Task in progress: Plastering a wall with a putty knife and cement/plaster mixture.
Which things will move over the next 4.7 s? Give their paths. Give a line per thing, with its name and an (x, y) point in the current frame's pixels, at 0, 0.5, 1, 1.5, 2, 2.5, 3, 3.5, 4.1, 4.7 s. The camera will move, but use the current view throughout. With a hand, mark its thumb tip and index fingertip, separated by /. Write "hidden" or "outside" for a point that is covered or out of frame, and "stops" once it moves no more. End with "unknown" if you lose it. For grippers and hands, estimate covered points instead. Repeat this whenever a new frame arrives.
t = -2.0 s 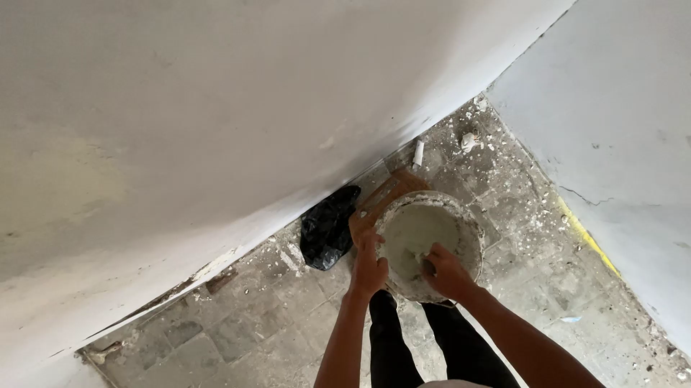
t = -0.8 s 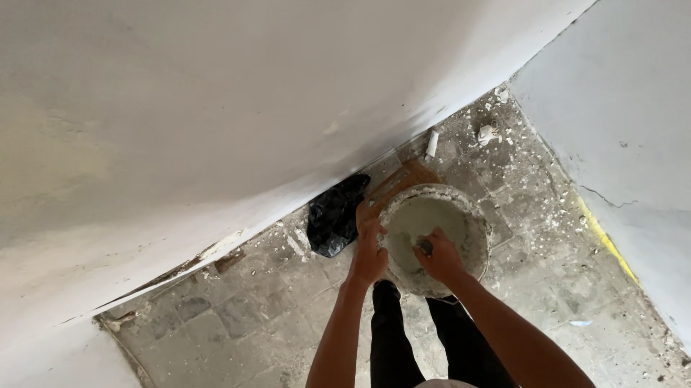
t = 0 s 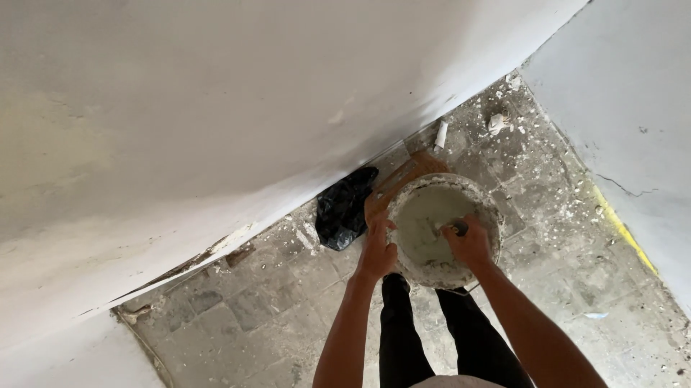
putty knife: (450, 227) (433, 245) (444, 227) (438, 231) (439, 219) (448, 227) (444, 227) (451, 227) (439, 231) (447, 231)
left hand: (388, 245)/(387, 211) (386, 247)/(390, 230) (387, 246)/(391, 229) (389, 248)/(393, 231) (386, 245)/(392, 228) (387, 246)/(391, 229) (389, 246)/(392, 230) (387, 244)/(391, 228) (390, 243)/(394, 227) (388, 243)/(394, 218)
right hand: (443, 228)/(453, 223) (428, 245)/(435, 244) (436, 228)/(446, 220) (430, 232)/(436, 226) (428, 230)/(437, 226) (440, 231)/(449, 225) (437, 226)/(444, 221) (445, 229)/(451, 223) (431, 233)/(438, 228) (439, 235)/(448, 229)

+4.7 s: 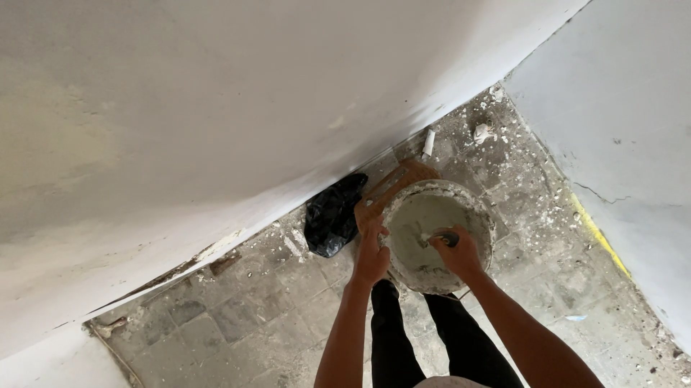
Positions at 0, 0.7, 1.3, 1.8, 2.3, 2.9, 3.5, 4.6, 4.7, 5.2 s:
putty knife: (438, 237) (419, 249) (433, 245) (443, 236) (443, 237) (441, 243) (441, 251) (448, 239) (444, 240) (440, 240)
right hand: (431, 242)/(439, 235) (415, 256)/(420, 247) (428, 251)/(431, 240) (439, 241)/(445, 232) (437, 244)/(441, 233) (439, 248)/(440, 235) (439, 255)/(438, 245) (449, 246)/(453, 234) (447, 243)/(454, 234) (444, 250)/(447, 242)

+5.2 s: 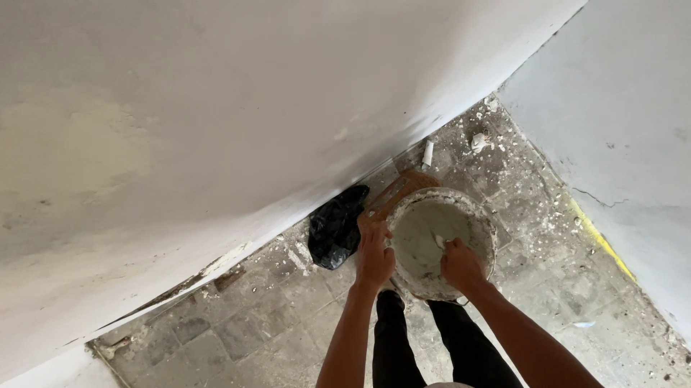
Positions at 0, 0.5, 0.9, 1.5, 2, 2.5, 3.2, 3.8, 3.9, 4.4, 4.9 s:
putty knife: (442, 245) (457, 242) (475, 257) (472, 254) (487, 231) (474, 173) (335, 200) (141, 351) outside outside outside
left hand: (384, 249)/(387, 236) (385, 246)/(388, 234) (388, 245)/(394, 234) (392, 257)/(393, 238) (380, 256)/(380, 246) (299, 301)/(288, 276) outside outside outside outside outside
right hand: (446, 254)/(448, 246) (470, 256)/(470, 257) (497, 278)/(485, 279) (488, 277)/(484, 262) (513, 250)/(506, 245) (505, 208)/(510, 182) (372, 241)/(384, 198) outside/(210, 334) outside/(153, 377) outside outside

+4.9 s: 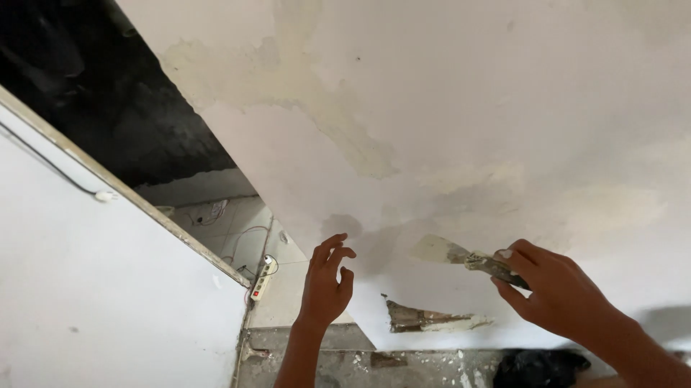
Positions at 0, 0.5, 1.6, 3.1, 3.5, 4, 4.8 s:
putty knife: (475, 261) (408, 281) (397, 238) (394, 245) (405, 230) (398, 245) (391, 270)
left hand: (344, 272)/(352, 259) (329, 265)/(338, 259) (322, 268)/(331, 261) (322, 251)/(330, 245) (319, 255)/(328, 250) (321, 259)/(330, 254) (331, 268)/(340, 262)
right hand: (494, 286)/(496, 261) (426, 309)/(425, 287) (411, 254)/(422, 243) (405, 261)/(409, 251) (416, 247)/(428, 241) (409, 260)/(416, 253) (400, 285)/(404, 274)

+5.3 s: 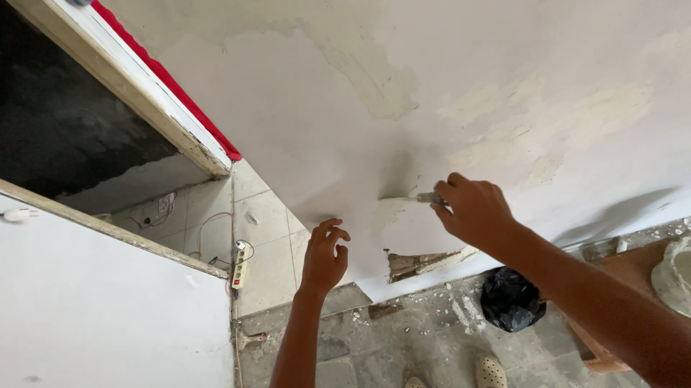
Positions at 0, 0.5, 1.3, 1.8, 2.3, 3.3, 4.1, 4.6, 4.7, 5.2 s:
putty knife: (417, 198) (407, 227) (406, 232) (431, 193) (414, 239) (405, 233) (399, 239) (411, 221) (415, 229) (402, 238)
right hand: (434, 205)/(440, 197) (420, 231)/(423, 222) (418, 240)/(420, 231) (448, 210)/(456, 199) (429, 245)/(431, 236) (417, 241)/(422, 232) (416, 257)/(410, 246) (424, 237)/(429, 227) (429, 240)/(435, 231) (412, 248)/(416, 239)

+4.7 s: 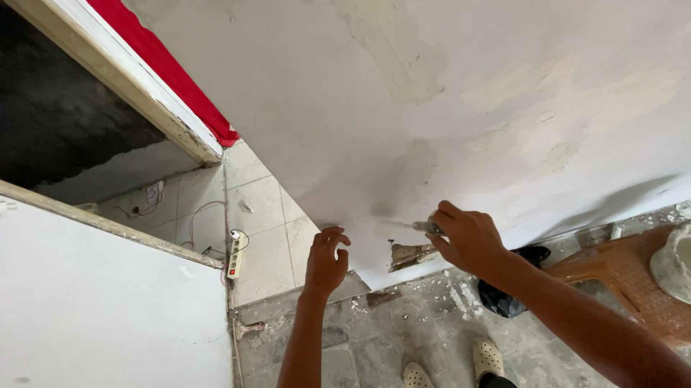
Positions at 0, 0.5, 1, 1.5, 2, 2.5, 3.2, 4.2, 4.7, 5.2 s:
putty knife: (416, 225) (401, 233) (426, 239) (412, 216) (405, 231) (418, 211) (418, 220) (420, 218) (438, 179) (420, 223)
left hand: (340, 252)/(345, 245) (342, 252)/(348, 245) (341, 254)/(348, 248) (347, 250)/(353, 242) (351, 250)/(358, 242) stops
right hand: (430, 237)/(436, 227) (412, 243)/(415, 234) (440, 242)/(446, 231) (425, 220)/(428, 208) (418, 239)/(419, 229) (433, 222)/(435, 212) (431, 233)/(434, 224) (431, 230)/(438, 221) (456, 189)/(465, 179) (432, 232)/(441, 223)

